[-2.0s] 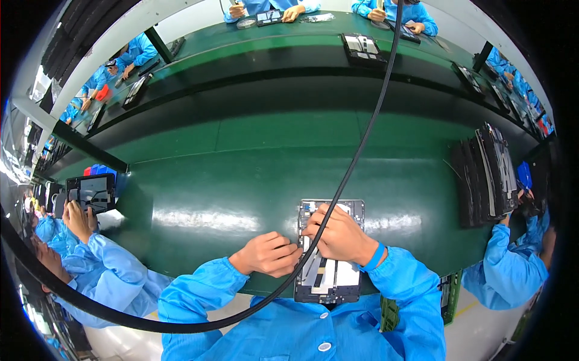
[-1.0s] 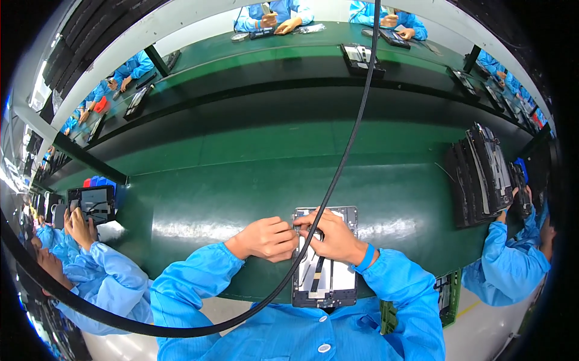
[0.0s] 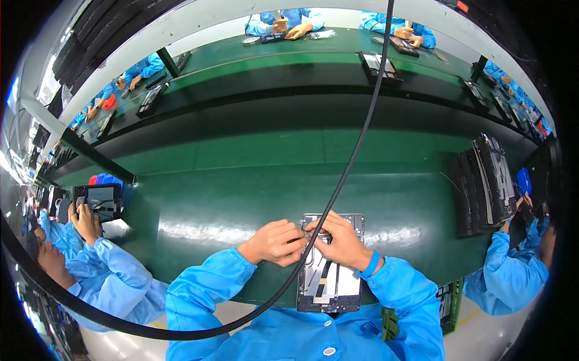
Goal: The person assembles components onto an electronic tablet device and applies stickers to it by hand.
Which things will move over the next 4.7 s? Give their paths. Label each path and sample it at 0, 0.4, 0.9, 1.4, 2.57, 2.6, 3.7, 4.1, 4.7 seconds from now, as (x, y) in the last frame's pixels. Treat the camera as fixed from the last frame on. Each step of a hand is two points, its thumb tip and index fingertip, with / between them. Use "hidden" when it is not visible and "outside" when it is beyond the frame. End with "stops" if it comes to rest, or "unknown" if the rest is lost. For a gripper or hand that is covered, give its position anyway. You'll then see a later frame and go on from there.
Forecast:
opened tablet with exposed internals and silver rim: (330, 264) (330, 264) (331, 261) (319, 164) (214, 131) stops
opened black tablet with exposed internals: (497, 179) (497, 179) (497, 179) (497, 179) (334, 250) (328, 256) stops
left hand: (296, 247)/(306, 240) (298, 251)/(303, 241) (312, 316)/(330, 301) (305, 209)/(316, 188) (294, 209)/(294, 213) (294, 208)/(294, 213) (296, 239)/(314, 206) (298, 240)/(313, 204) (298, 240)/(319, 201)
right hand: (314, 236)/(309, 229) (313, 235)/(308, 227) (352, 220)/(350, 203) (486, 212)/(506, 183) (349, 294)/(369, 266) (351, 298)/(368, 272) (319, 226)/(322, 214) stops

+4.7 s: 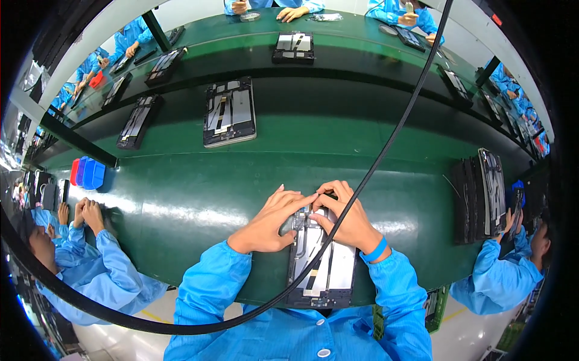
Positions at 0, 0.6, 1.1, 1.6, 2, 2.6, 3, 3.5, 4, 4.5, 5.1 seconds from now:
left hand: (291, 235)/(316, 195) (292, 232)/(314, 189) (292, 232)/(304, 194) (288, 240)/(298, 232) (292, 245)/(299, 231) (294, 241)/(297, 229) (296, 241)/(306, 234) (320, 260)/(328, 252) (332, 258)/(341, 249) (331, 259)/(345, 244) (335, 261)/(339, 252)
right hand: (314, 218)/(319, 207) (322, 228)/(327, 222) (322, 225)/(327, 222) (324, 230)/(328, 227) (335, 235)/(325, 236) (334, 238)/(337, 236) (346, 234)/(352, 232) (351, 234)/(357, 231) stops

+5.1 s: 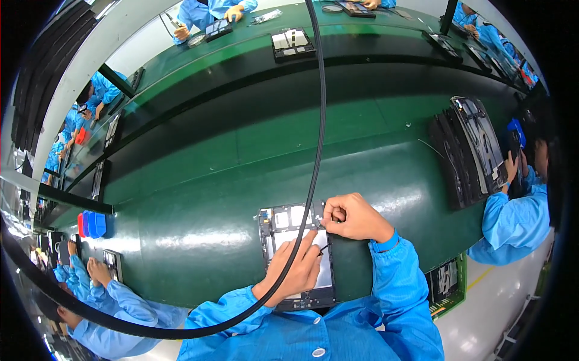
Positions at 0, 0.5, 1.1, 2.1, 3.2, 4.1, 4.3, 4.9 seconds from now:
left hand: (316, 259)/(317, 250) (310, 252)/(315, 244) (314, 256)/(312, 249) (317, 252)/(317, 243) (263, 269)/(266, 265) (276, 287)/(279, 277) (275, 289)/(279, 278) (271, 273)/(274, 261)
right hand: (327, 225)/(330, 222) (312, 217)/(311, 210) (321, 225)/(309, 196) (325, 225)/(313, 193) (284, 259)/(277, 258) (291, 247)/(281, 242) stops

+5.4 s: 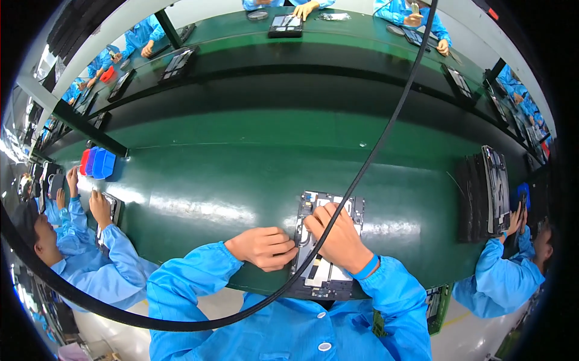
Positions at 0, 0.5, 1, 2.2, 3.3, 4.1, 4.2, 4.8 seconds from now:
left hand: (284, 259)/(294, 247) (270, 254)/(283, 246) (269, 250)/(281, 243) (282, 254)/(296, 246) (283, 256)/(293, 247) (283, 252)/(293, 244) (283, 252)/(294, 244) (285, 243)/(294, 234)
right hand: (312, 231)/(312, 225) (299, 229)/(297, 219) (300, 227)/(302, 217) (310, 230)/(312, 227) (308, 228)/(311, 226) (307, 225)/(309, 225) (307, 225)/(308, 224) (306, 221)/(307, 220)

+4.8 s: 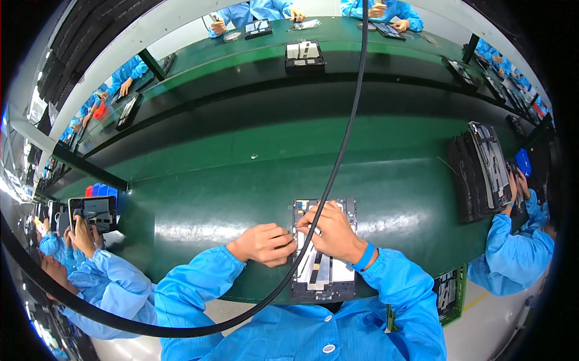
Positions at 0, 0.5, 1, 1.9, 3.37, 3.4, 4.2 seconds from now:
opened tablet with exposed internals and silver rim: (489, 164) (489, 164) (489, 164) (489, 164) (473, 162) (457, 165) (329, 236)
left hand: (287, 253)/(293, 244) (287, 240)/(295, 233) (286, 241)/(296, 230) (286, 236)/(299, 224) (269, 184)/(274, 160) (272, 190)/(277, 167) (313, 216)/(302, 182)
right hand: (303, 229)/(303, 228) (302, 227)/(301, 223) (304, 225)/(303, 217) (306, 223)/(305, 212) (463, 211)/(491, 175) (450, 222)/(480, 181) (360, 206)/(375, 182)

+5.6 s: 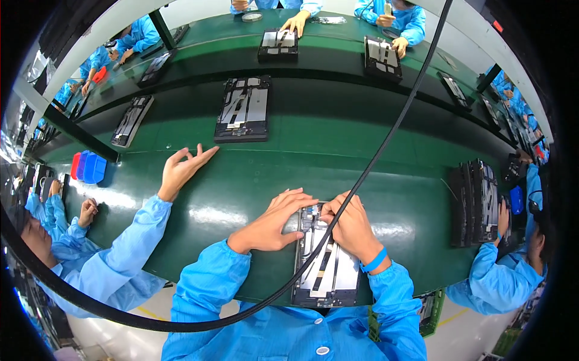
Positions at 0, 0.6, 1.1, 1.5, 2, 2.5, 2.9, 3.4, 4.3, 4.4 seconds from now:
left hand: (298, 236)/(317, 202) (300, 232)/(321, 202) (297, 241)/(303, 233) (298, 243)/(305, 232) (299, 242)/(310, 236) (324, 269)/(329, 258) (333, 264)/(341, 249) (337, 264)/(344, 249) (333, 252)/(341, 243) (333, 253)/(341, 243)
right hand: (324, 218)/(328, 214) (326, 226)/(324, 218) (326, 231)/(328, 218) (322, 237)/(327, 225) (345, 233)/(348, 219) (352, 231)/(352, 212) (353, 235)/(348, 211) (351, 230)/(349, 204) (346, 229)/(354, 181) (348, 235)/(351, 186)

